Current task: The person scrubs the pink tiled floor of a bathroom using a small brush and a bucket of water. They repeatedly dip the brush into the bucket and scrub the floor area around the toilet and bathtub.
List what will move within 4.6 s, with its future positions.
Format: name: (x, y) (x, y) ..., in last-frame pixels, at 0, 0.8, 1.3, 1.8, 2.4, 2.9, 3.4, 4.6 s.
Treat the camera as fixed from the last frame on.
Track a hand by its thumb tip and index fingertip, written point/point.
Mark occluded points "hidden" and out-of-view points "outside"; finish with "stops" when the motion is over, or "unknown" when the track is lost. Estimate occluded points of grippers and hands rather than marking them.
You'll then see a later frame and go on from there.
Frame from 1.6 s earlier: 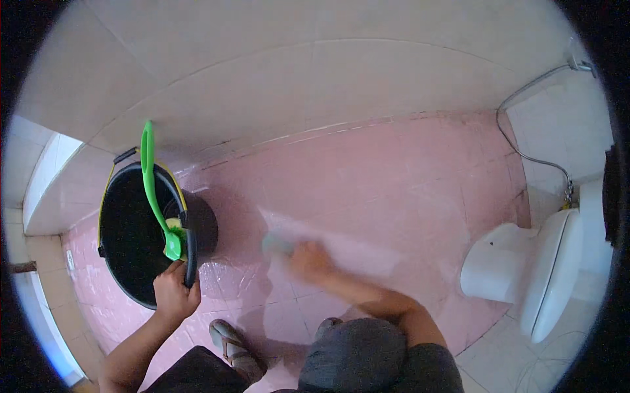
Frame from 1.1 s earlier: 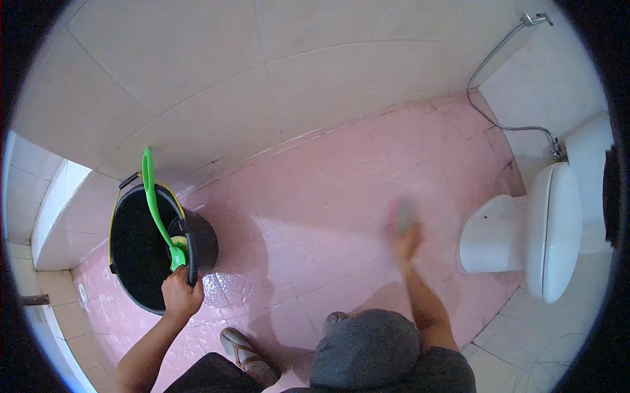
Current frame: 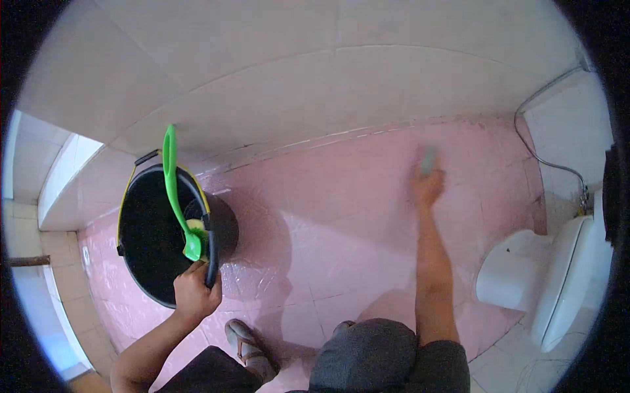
small green and pink scrub brush: (427, 162) (460, 219) (466, 229) (311, 210) (255, 235) (337, 232) (467, 238) (454, 167)
left hand: (214, 276)/(210, 272) (217, 270)/(213, 266) (215, 268)/(207, 270) (213, 272)/(206, 272) (215, 273)/(209, 273) (220, 269)/(209, 258) (215, 179)/(181, 169) (217, 192)/(217, 186)
right hand: (404, 167)/(421, 166) (440, 216)/(454, 216) (447, 228)/(461, 230) (324, 238)/(323, 222) (286, 233)/(290, 227) (347, 247)/(357, 233) (455, 234)/(470, 233) (436, 156)/(451, 159)

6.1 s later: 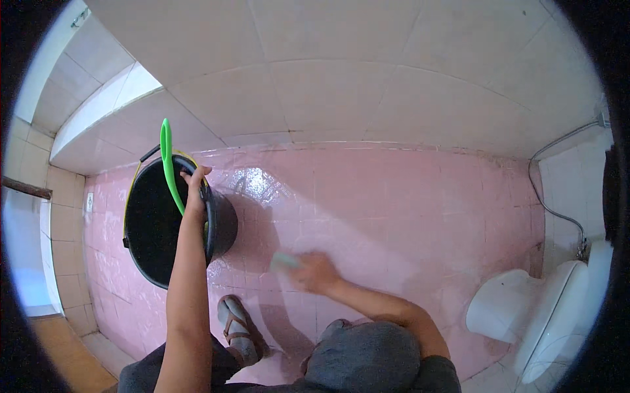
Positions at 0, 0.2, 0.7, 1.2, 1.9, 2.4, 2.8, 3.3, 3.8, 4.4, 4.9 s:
small green and pink scrub brush: (287, 261) (353, 186) (285, 259) (451, 243) (377, 176) (473, 228) (350, 244) (389, 233) (246, 270) (232, 229) (275, 181)
black bucket with yellow handle: (177, 221) (173, 224) (175, 216) (179, 212) (197, 200) (196, 201) (192, 199) (186, 204) (144, 206) (152, 204) (151, 203)
left hand: (206, 168)/(183, 170) (199, 170)/(179, 176) (196, 159)/(194, 158) (198, 151)/(202, 154) (230, 144)/(213, 143) (235, 143)/(214, 146) (227, 143)/(203, 150) (191, 265)/(196, 254) (195, 223)/(179, 184) (192, 200)/(175, 164) (191, 203)/(173, 165)
right hand: (306, 266)/(303, 253) (350, 200)/(360, 188) (304, 257)/(310, 244) (438, 245)/(450, 249) (367, 193)/(382, 188) (455, 216)/(468, 225) (353, 257)/(368, 245) (382, 244)/(386, 213) (256, 284)/(257, 268) (249, 242)/(255, 230) (282, 200)/(294, 190)

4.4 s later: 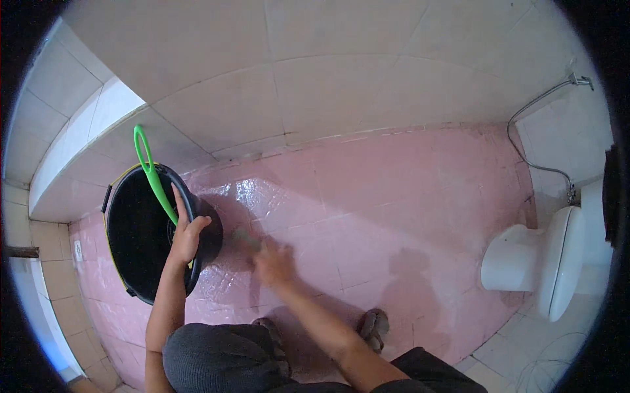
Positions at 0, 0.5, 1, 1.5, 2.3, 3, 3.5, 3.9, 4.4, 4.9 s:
small green and pink scrub brush: (248, 241) (282, 181) (436, 250) (420, 256) (437, 241) (401, 209) (459, 257) (244, 286) (321, 264) (438, 265)
left hand: (207, 219)/(176, 182) (207, 222)/(175, 183) (208, 219)/(175, 182) (207, 212)/(174, 179) (210, 216)/(176, 178) (206, 215)/(171, 179) (204, 215)/(170, 181) (205, 206)/(173, 175) (207, 201)/(172, 173) (213, 200)/(177, 172)
right hand: (269, 250)/(272, 236) (294, 200)/(304, 188) (424, 241)/(435, 247) (400, 259)/(410, 265) (425, 238)/(435, 252) (384, 214)/(403, 213) (447, 240)/(455, 246) (268, 286)/(277, 278) (321, 276)/(333, 271) (422, 258)/(432, 266)

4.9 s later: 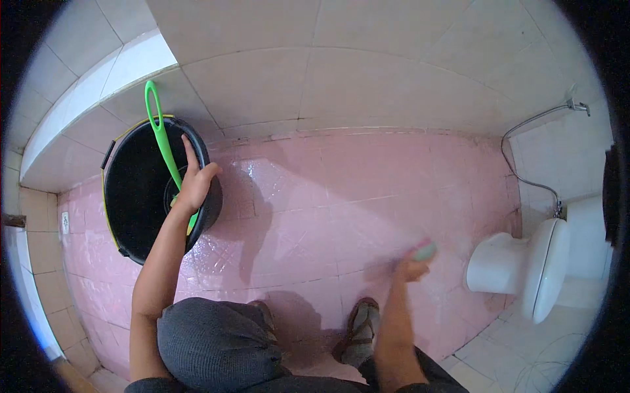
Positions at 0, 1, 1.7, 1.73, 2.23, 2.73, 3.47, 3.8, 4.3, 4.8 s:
small green and pink scrub brush: (423, 253) (256, 181) (274, 240) (307, 239) (295, 219) (447, 294) (297, 211) stops
black bucket with yellow handle: (160, 189) (161, 191) (159, 189) (160, 189) (161, 190) (162, 191) (168, 172) (158, 177) (180, 163) (179, 164)
left hand: (216, 167)/(182, 138) (207, 171)/(176, 139) (203, 164)/(180, 136) (202, 164)/(178, 136) (204, 165)/(181, 135) (203, 167)/(179, 137) (233, 147)/(193, 124) (232, 139)/(188, 123) (240, 131)/(198, 119) (244, 132)/(206, 119)
right hand: (408, 246)/(417, 255) (280, 201)/(274, 183) (281, 253)/(286, 250) (307, 251)/(316, 247) (304, 241)/(318, 220) (434, 279)/(444, 288) (253, 182)/(283, 146) (132, 253)/(128, 199) (145, 266)/(142, 214) (148, 266)/(144, 213)

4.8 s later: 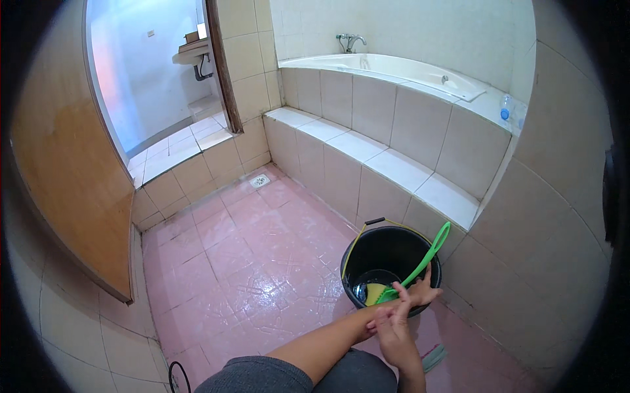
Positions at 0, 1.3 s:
black bucket with yellow handle: (391, 271) (375, 272)
left hand: (442, 294)/(427, 265) (416, 278)/(412, 252)
right hand: (382, 309)/(400, 287) (417, 360)/(442, 360)

